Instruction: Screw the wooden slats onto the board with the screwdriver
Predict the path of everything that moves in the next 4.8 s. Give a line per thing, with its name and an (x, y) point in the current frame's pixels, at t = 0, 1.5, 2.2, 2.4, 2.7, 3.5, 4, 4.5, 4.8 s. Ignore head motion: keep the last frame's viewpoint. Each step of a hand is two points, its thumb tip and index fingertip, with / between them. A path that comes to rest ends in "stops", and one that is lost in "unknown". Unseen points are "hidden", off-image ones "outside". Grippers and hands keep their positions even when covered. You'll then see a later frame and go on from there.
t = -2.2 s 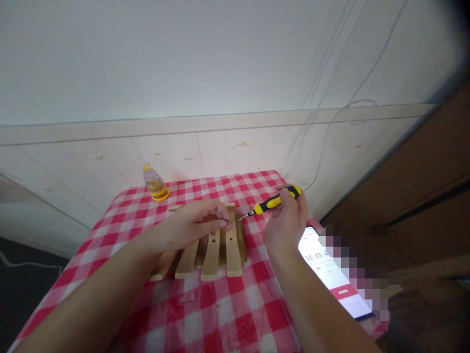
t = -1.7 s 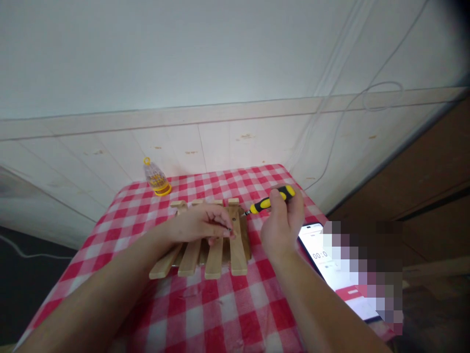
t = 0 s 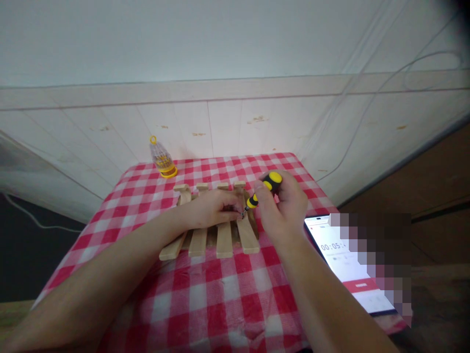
yellow and black screwdriver: (260, 194) (250, 193) (251, 194) (251, 195) (247, 194) (249, 195) (252, 195) (252, 198) (249, 194)
right hand: (256, 184)/(260, 185) (259, 187)/(247, 168) (260, 185)/(249, 173) (253, 185)/(249, 174) (251, 188)/(245, 174) (247, 187)/(249, 173) (250, 184)/(254, 172) (250, 184)/(247, 174) (253, 185)/(244, 168)

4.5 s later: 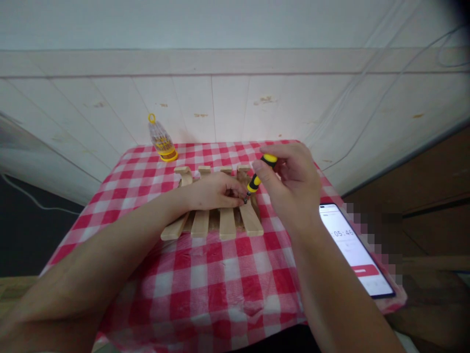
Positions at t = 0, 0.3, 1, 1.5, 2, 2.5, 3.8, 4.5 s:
left hand: (244, 203)/(240, 207) (243, 202)/(243, 206) (242, 201)/(246, 204) (242, 203)/(245, 206) (243, 203)/(246, 206) (242, 203)/(246, 205) (241, 201)/(246, 202) (239, 201)/(250, 207)
right hand: (257, 163)/(254, 151) (261, 164)/(251, 144) (251, 165)/(255, 155) (258, 164)/(250, 151) (252, 167)/(255, 155) (262, 163)/(251, 147) (265, 163)/(253, 147) (254, 167)/(243, 153)

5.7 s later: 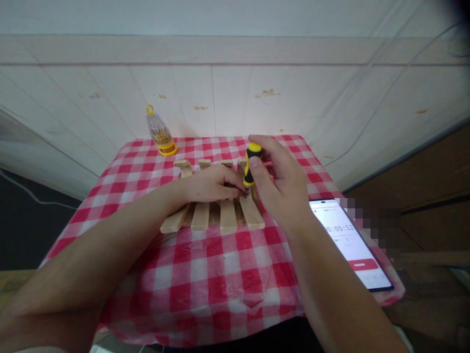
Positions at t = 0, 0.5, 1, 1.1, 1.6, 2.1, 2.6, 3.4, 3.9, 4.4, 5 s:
right hand: (253, 162)/(245, 144) (253, 162)/(243, 144) (254, 161)/(245, 140) (259, 161)/(242, 141) (256, 160)/(249, 147) (256, 162)/(247, 148) (253, 165)/(243, 147) (252, 160)/(257, 148) (255, 158)/(249, 148) (258, 156)/(264, 146) (250, 161)/(262, 148)

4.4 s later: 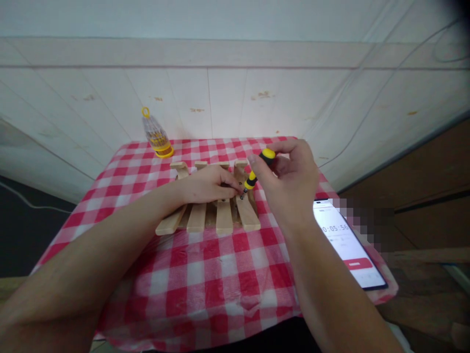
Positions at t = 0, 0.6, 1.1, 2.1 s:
yellow and black screwdriver: (254, 175) (251, 174) (252, 177) (245, 171)
right hand: (253, 158)/(260, 148) (246, 163)/(257, 150) (250, 165)/(250, 153) (248, 167)/(241, 152)

